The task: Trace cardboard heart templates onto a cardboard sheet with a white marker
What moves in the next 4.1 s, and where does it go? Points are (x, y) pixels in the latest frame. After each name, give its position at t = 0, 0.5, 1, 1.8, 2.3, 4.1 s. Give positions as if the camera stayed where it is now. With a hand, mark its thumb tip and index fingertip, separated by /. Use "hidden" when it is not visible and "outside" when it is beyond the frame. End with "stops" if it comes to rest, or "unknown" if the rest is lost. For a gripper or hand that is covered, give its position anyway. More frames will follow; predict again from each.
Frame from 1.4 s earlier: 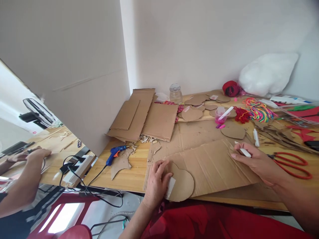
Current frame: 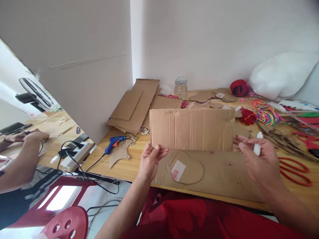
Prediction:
white marker: (258, 145) (235, 156) (232, 155) (229, 155) (229, 155) hidden
long narrow cardboard sheet: (192, 129) (157, 113) (132, 102) (127, 112) stops
wide cardboard sheet: (163, 104) (163, 104) (163, 104) (163, 104) (171, 89) hidden
left hand: (162, 146)/(157, 144) (144, 135)/(140, 137) (121, 117)/(123, 117) (151, 122)/(152, 123) (154, 109)/(155, 110) (162, 153)/(150, 140)
right hand: (238, 144)/(250, 142) (221, 157)/(226, 159) unknown

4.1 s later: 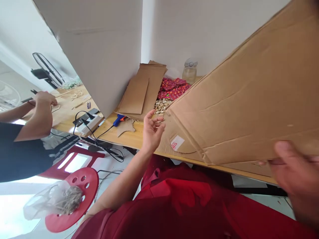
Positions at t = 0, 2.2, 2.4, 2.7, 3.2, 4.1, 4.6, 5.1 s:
white marker: hidden hidden hidden hidden hidden hidden (296, 163) (253, 149)
large cardboard heart with label: (182, 143) (182, 143) (182, 143) (182, 143) (182, 143) (173, 156) (148, 149) (155, 140)
wide cardboard sheet: hidden hidden (249, 130) (259, 136) (250, 140) (242, 141) (198, 139) (196, 138)
left hand: (164, 124)/(154, 112) (155, 164)/(155, 159) (175, 172)/(179, 171) (180, 165)/(179, 163) unknown

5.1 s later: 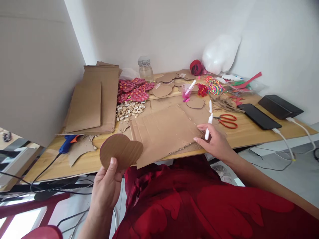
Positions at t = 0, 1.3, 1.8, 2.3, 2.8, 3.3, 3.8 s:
white marker: (209, 127) hidden (159, 149) (169, 154) (216, 147) (219, 116) (194, 103)
large cardboard heart with label: (120, 152) hidden (103, 152) (97, 157) (122, 153) (159, 163) (172, 150)
wide cardboard sheet: (167, 133) (173, 134) (175, 133) (175, 131) (171, 140) (179, 133) (165, 134)

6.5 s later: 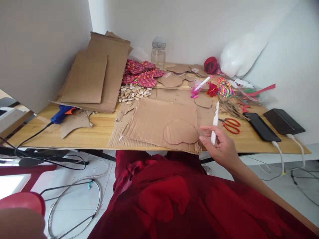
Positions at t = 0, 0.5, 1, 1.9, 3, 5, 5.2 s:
white marker: (214, 129) (211, 131) (203, 132) (205, 134) (210, 129) (187, 125) (188, 125)
right hand: (202, 136)/(202, 127) (197, 141)/(197, 130) (187, 156)/(193, 127) (191, 147)/(193, 133) (197, 139)/(198, 128) (181, 134)/(177, 129) (183, 134)/(178, 128)

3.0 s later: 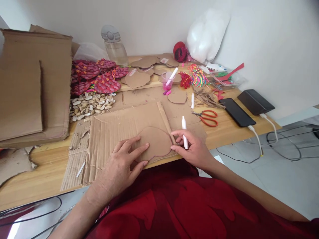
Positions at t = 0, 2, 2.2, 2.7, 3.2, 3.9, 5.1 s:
white marker: (185, 133) (159, 134) (160, 133) (164, 132) (179, 123) (183, 91) (159, 103)
small cardboard heart: (177, 97) (177, 97) (177, 97) (177, 97) (177, 97) (178, 94) (150, 113)
left hand: (145, 159)/(150, 145) (159, 192)/(165, 176) (155, 158)/(161, 142) (158, 161)/(160, 144) (153, 161)/(159, 145) stops
right hand: (173, 147)/(172, 135) (154, 146)/(149, 142) (157, 145)/(150, 140) (163, 147)/(152, 139) (170, 134)/(168, 128) (179, 100)/(177, 95) (155, 121)/(150, 108)

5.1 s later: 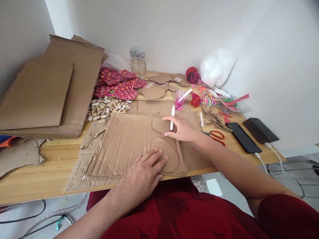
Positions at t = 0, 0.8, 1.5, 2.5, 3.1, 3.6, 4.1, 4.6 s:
white marker: (172, 118) (169, 118) (173, 119) (172, 119) (186, 111) (170, 123) (167, 123) (162, 143)
left hand: (160, 173)/(168, 159) (160, 172)/(168, 159) (160, 172)/(168, 159) (159, 172)/(168, 159) (159, 172)/(168, 159) (160, 173)/(168, 159) (152, 163)/(168, 158) (158, 164)/(173, 158)
right hand: (166, 134)/(163, 120) (164, 134)/(159, 124) (173, 133)/(164, 125) (175, 131)/(163, 125) (177, 117)/(175, 115) (166, 131)/(161, 127) (169, 130)/(159, 129) (163, 152)/(155, 152)

